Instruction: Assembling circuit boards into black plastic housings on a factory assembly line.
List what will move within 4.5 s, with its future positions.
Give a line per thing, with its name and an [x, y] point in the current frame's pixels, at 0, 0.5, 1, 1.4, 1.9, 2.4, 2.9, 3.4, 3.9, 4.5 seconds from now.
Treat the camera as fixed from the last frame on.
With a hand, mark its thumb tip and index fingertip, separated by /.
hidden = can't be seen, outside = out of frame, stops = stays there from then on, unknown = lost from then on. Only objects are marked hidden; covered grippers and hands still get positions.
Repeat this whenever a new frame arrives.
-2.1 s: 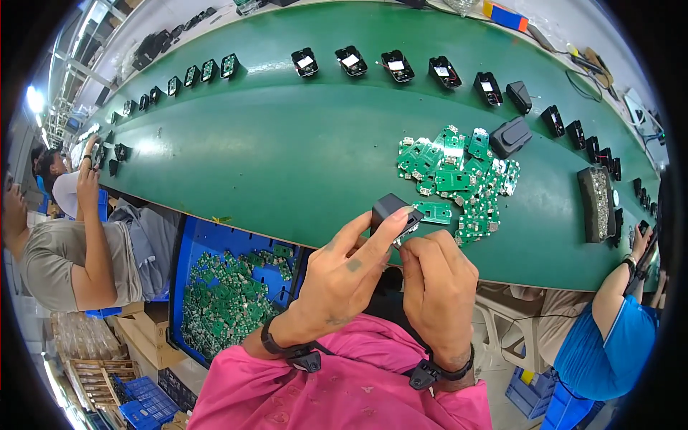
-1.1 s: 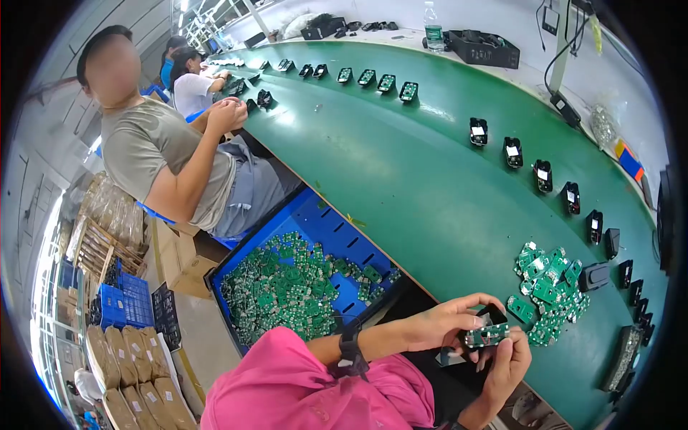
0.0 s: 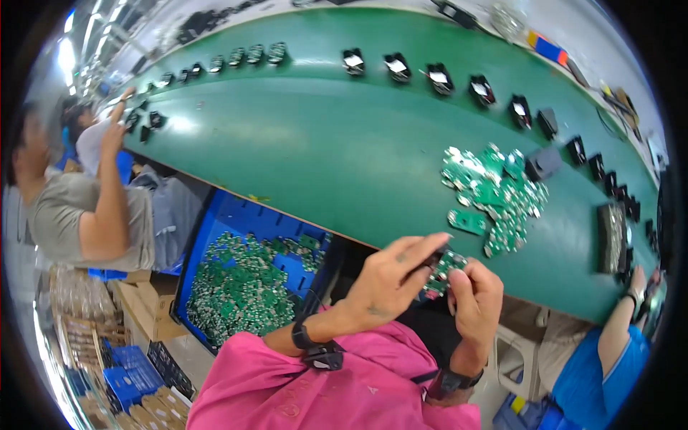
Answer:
black plastic housing: [435, 269] [451, 261] [451, 262] [451, 259] [457, 256] [449, 240] [438, 213] [393, 187] [385, 162] [303, 73]
green circuit board: [444, 274] [450, 270] [449, 268] [450, 259] [455, 255] [450, 239] [435, 211] [391, 183] [382, 160] [302, 71]
left hand: [425, 268]/[443, 233] [427, 273]/[438, 240] [430, 268]/[437, 239] [428, 262]/[432, 232] [434, 261]/[438, 228] [429, 228]/[443, 215] [422, 236]/[425, 188] [391, 191]/[391, 164] [388, 170]/[383, 141] [318, 83]/[300, 72]
right hand: [452, 271]/[456, 289] [445, 268]/[448, 277] [445, 267]/[448, 278] [443, 258]/[448, 251] [454, 255]/[453, 237] [463, 229]/[443, 230] [441, 225]/[438, 200] [419, 201]/[427, 174] [406, 167]/[413, 158] [365, 215]/[379, 188]

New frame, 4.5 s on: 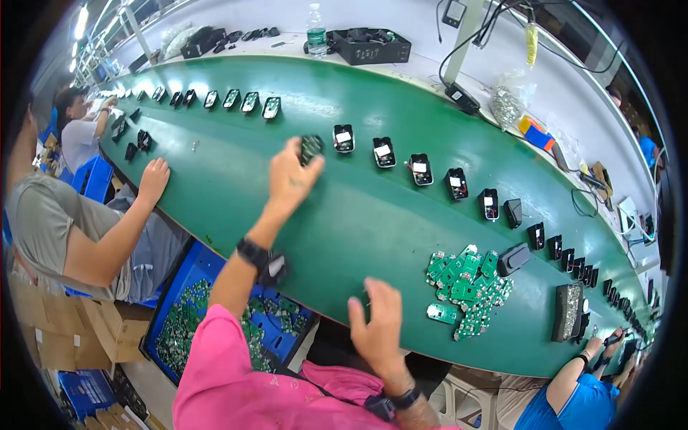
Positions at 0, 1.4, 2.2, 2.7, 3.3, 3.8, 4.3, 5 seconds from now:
black plastic housing: [311, 150] [314, 131] stops
green circuit board: [311, 148] [313, 130] stops
black plastic housing: [344, 138] [344, 138] [344, 138] [344, 138] [344, 138] [344, 138] [398, 275] [408, 287]
green circuit board: hidden [408, 307] [384, 310] [390, 297] [385, 297] [400, 284] [402, 285] [420, 312]
left hand: [321, 160]/[303, 140] [375, 310]/[380, 273] [365, 313]/[367, 302] [364, 312]/[366, 291] [362, 306]/[366, 289] [368, 296]/[367, 272] [398, 295]/[406, 266] [410, 325]/[426, 283]
right hand: [355, 301]/[371, 280] [426, 309]/[429, 304] [400, 323]/[407, 307] [401, 305]/[405, 303] [399, 302]/[403, 300] [409, 293]/[413, 298] [414, 288]/[417, 297] [424, 319]/[423, 322]

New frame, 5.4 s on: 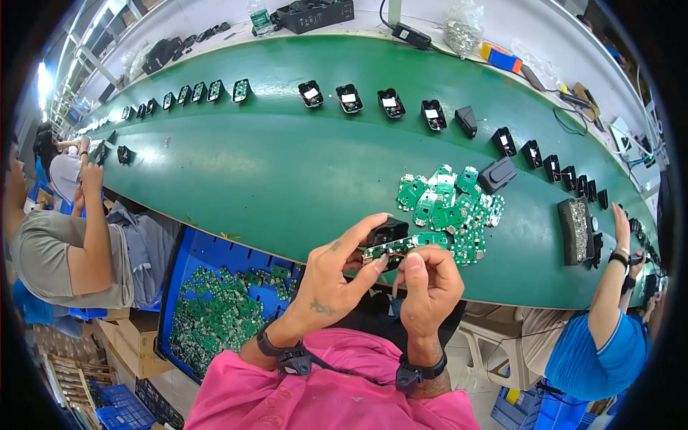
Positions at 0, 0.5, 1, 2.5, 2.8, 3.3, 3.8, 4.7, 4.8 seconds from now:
black plastic housing: [388, 236] [386, 250] [387, 246] [402, 251] [403, 252] [411, 254] [405, 246] [418, 270] [427, 276]
green circuit board: [388, 248] [387, 259] [392, 261] [416, 253] [419, 253] [405, 270] [398, 260] [419, 285] [422, 290]
left hand: [378, 263]/[380, 217] [376, 273]/[379, 224] [382, 271]/[382, 224] [379, 279]/[411, 243] [380, 276]/[411, 242] [391, 280]/[411, 233] [390, 267]/[400, 227] [400, 264]/[414, 246] [407, 277]/[419, 246]
right hand: [412, 258]/[409, 262] [394, 272]/[396, 259] [405, 272]/[409, 269] [408, 275]/[410, 275] [408, 275]/[409, 273] [410, 278]/[413, 277] [405, 269]/[408, 269] [441, 277]/[434, 283] [443, 275]/[437, 287]

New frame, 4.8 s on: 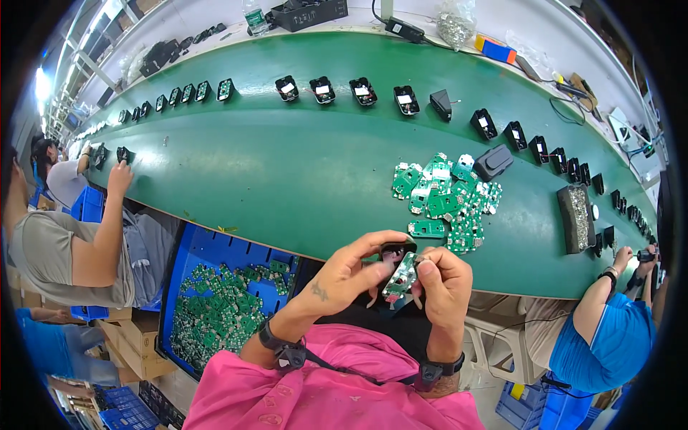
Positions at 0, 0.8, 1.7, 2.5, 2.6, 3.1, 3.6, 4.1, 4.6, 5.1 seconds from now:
black plastic housing: [396, 259] [401, 254] [415, 256] [393, 239] [393, 238] [386, 250] [368, 233] [373, 233] [383, 238] [346, 236]
green circuit board: [401, 276] [402, 260] hidden [389, 239] [390, 237] [381, 248] [366, 229] [371, 234] [378, 236] [343, 234]
left hand: [385, 263]/[398, 233] [390, 258]/[399, 228] [403, 264]/[396, 224] [375, 250]/[388, 210] [378, 249]/[385, 209] [370, 249]/[375, 221] [360, 222]/[377, 210] [362, 224]/[372, 202] [366, 244]/[358, 205] [330, 229]/[348, 215]
right hand: [421, 260]/[417, 273] [412, 262]/[413, 269] [418, 246]/[411, 228] [398, 240]/[397, 223] [400, 239]/[399, 224] [393, 247]/[393, 228] [387, 227]/[374, 223] [384, 230]/[371, 228] [388, 242]/[392, 218] [367, 221]/[345, 227]

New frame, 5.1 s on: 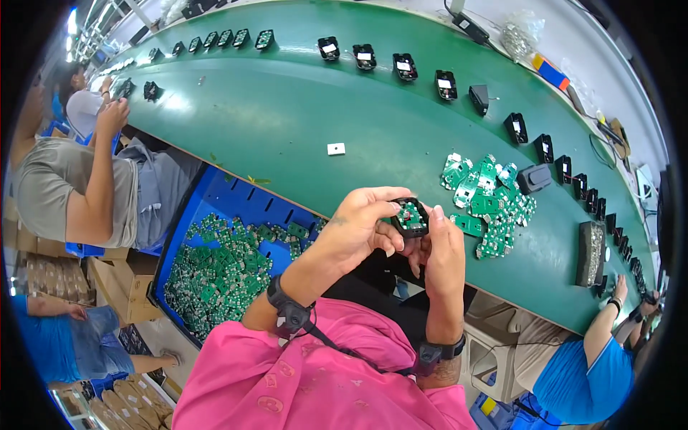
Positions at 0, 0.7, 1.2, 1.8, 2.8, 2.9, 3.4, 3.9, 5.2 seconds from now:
black plastic housing: [411, 217] [395, 205] [282, 64] [277, 46] [271, 43] stops
green circuit board: [410, 215] [390, 203] [282, 61] [276, 44] [271, 41] stops
black plastic housing: [364, 57] [364, 57] [364, 57] [364, 57] [364, 57] [364, 57] [364, 57] [340, 56] [395, 170]
left hand: [396, 206]/[412, 196] [402, 215]/[401, 171] [295, 70]/[284, 66] [271, 54]/[254, 45] [341, 157]/[341, 142] [344, 158]/[343, 143] [363, 164]/[361, 155] [353, 72]/[337, 50] [388, 219]/[394, 215]
right hand: [439, 207]/[408, 207] [401, 225]/[415, 194] [339, 165]/[347, 154] [540, 262]/[542, 264] [532, 178]/[548, 188] [526, 166]/[548, 181] [418, 92]/[441, 97] [456, 133]/[476, 127] [404, 221]/[403, 230]

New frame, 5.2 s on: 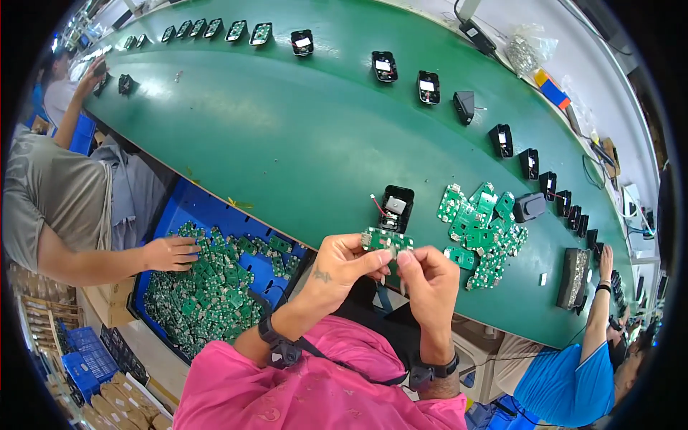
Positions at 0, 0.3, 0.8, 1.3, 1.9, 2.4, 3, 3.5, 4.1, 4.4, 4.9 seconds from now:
black plastic housing: [396, 209] [396, 209] [396, 209] [401, 209] [424, 237] [441, 249] [453, 262] [456, 259] [459, 261] [459, 264] [453, 263]
green circuit board: [387, 243] [379, 201] [399, 211] [396, 214] [407, 244] [429, 261] [434, 271] [436, 267] [439, 270] [443, 271] [436, 272]
left hand: [385, 256]/[390, 250] [348, 228]/[352, 220] [348, 223]/[344, 199] [391, 224]/[402, 191] [401, 256]/[411, 212] [413, 272]/[418, 220] [417, 281]/[433, 233] [417, 279]/[439, 232] [421, 280]/[444, 236] [418, 282]/[448, 241] [411, 280]/[443, 242]
right hand: [401, 257]/[398, 264] [395, 208]/[393, 227] [412, 217]/[415, 234] [413, 221]/[416, 230] [421, 247]/[423, 246] [435, 275]/[441, 276] [437, 284]/[443, 287] [435, 283]/[439, 279] stops

